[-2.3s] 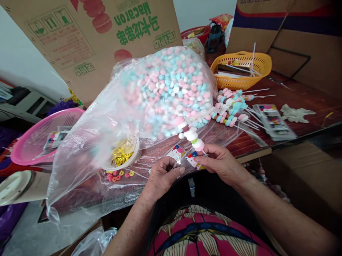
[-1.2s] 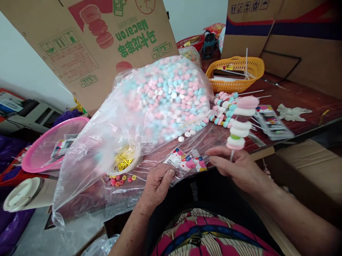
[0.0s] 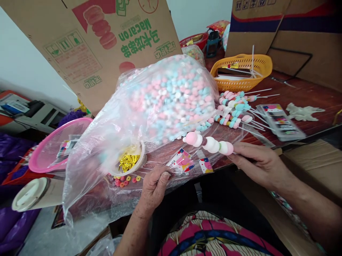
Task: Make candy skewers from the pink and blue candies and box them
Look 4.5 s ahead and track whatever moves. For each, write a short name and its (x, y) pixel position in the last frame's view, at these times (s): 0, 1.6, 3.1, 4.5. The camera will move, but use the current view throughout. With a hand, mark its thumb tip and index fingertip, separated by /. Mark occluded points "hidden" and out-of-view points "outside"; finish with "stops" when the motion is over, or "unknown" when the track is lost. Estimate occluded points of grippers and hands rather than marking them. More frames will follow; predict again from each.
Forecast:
pink and white candy skewer: (209, 144) (194, 168) (184, 173) (170, 220)
clear printed candy wrapper: (179, 166) hidden (187, 172) (170, 220)
right hand: (228, 156)/(220, 157) (219, 160)/(220, 167) (207, 152)/(214, 161) (196, 196)/(197, 203)

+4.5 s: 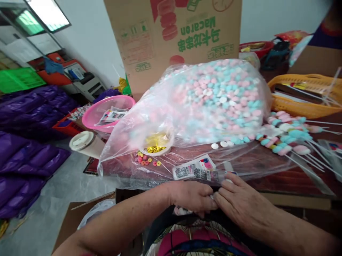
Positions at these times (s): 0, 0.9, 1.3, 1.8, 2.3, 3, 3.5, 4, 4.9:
pink and white candy skewer: (186, 208) (147, 196) (149, 198) (159, 186) (194, 194) (195, 203) (198, 174) (194, 154) hidden
clear printed candy wrapper: (186, 209) (147, 196) (149, 198) (159, 187) (194, 195) (195, 205) (198, 173) (194, 156) hidden
gold twist tie: hidden hidden hidden (165, 163) (200, 170) (202, 183) (199, 176) (196, 170) hidden
clear printed candy wrapper: (193, 169) (193, 169) (193, 169) (193, 169) (193, 169) (193, 169) (193, 169) (193, 169) (217, 164)
left hand: (217, 207)/(210, 213) (151, 178)/(155, 183) (153, 179)/(157, 183) (163, 168)/(165, 171) (201, 176)/(208, 177) (205, 185)/(204, 175) (180, 151)/(197, 152) (204, 169)/(209, 173) (219, 163)/(218, 164)

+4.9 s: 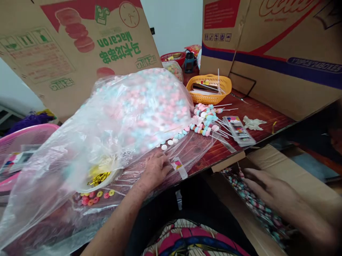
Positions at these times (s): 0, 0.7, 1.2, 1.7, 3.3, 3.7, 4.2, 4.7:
blue, white and pink candy skewer: hidden hidden hidden hidden (187, 171) (179, 178) (175, 181) (173, 184)
clear printed candy wrapper: (173, 166) (174, 178) (180, 173) (163, 165) (173, 175) (174, 180) (171, 183) (168, 184)
left hand: (169, 167)/(169, 167) (178, 178)/(177, 180) (176, 171)/(176, 178) (156, 166)/(164, 165) (184, 182)/(177, 173) (190, 196)/(184, 172) (181, 195)/(174, 188) (177, 194)/(168, 187)

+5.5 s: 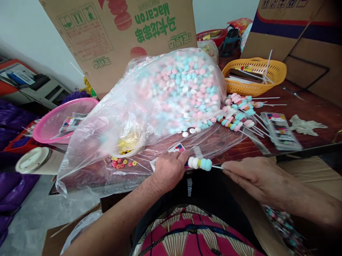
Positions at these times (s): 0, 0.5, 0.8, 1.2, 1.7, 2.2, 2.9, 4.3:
blue, white and pink candy skewer: (194, 163) (192, 173) (193, 167) (186, 168) (174, 176) (170, 176) (168, 166) (163, 188)
clear printed candy wrapper: (185, 164) (187, 174) (195, 167) (190, 168) (176, 174) (174, 172) (168, 164) (164, 186)
left hand: (187, 167)/(186, 155) (201, 190)/(194, 181) (204, 180)/(201, 152) (193, 179)/(190, 169) (192, 167)/(195, 173) (183, 154)/(186, 156) (172, 147)/(174, 154) (171, 172)/(176, 175)
right hand: (227, 173)/(231, 181) (231, 170)/(220, 173) (213, 166)/(211, 172) (206, 168)/(207, 174) (202, 160)/(209, 168) (197, 160)/(207, 168) (176, 153)/(179, 154) (174, 169)/(179, 176)

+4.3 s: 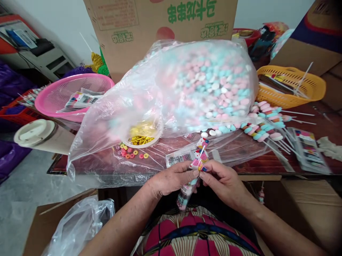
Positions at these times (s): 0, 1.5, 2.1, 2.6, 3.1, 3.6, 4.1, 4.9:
blue, white and pink candy skewer: (188, 189) (123, 197) (130, 193) (159, 173) (195, 180) (197, 194) (194, 190) (211, 150)
clear printed candy wrapper: (189, 187) (123, 197) (130, 193) (159, 173) (195, 180) (197, 194) (194, 190) (211, 152)
gold twist tie: hidden hidden (136, 127) (165, 155) (198, 158) (200, 170) (199, 168) (208, 172)
left hand: (204, 175)/(202, 178) (124, 177)/(128, 180) (131, 168)/(132, 171) (161, 152)/(162, 155) (203, 161)/(203, 165) (210, 178)/(205, 178) (204, 166)/(192, 158) (203, 159)/(218, 169)
right hand: (201, 171)/(205, 179) (141, 140)/(141, 142) (144, 127)/(137, 126) (168, 158)/(162, 148) (207, 161)/(209, 170) (207, 178)/(200, 172) (201, 170)/(204, 179) (218, 167)/(218, 178)

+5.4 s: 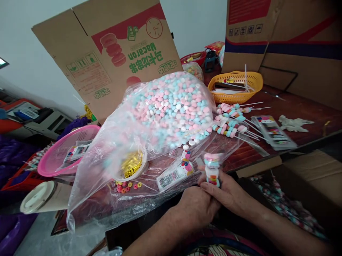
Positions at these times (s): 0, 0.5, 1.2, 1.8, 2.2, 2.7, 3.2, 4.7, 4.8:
blue, pink and orange candy skewer: hidden hidden hidden hidden hidden (220, 158) (223, 163) (213, 142) (205, 144)
clear printed candy wrapper: (175, 174) (175, 174) (199, 175) (201, 172) (186, 165) (190, 165) (189, 167) (199, 175) (200, 175)
left hand: (211, 186)/(210, 193) (181, 154)/(184, 152) (204, 175)/(203, 179) (200, 169)/(200, 173) (184, 164)/(188, 162) (184, 167)/(188, 169) (182, 167)/(184, 177) (198, 179)/(196, 174) (195, 177)/(193, 182)

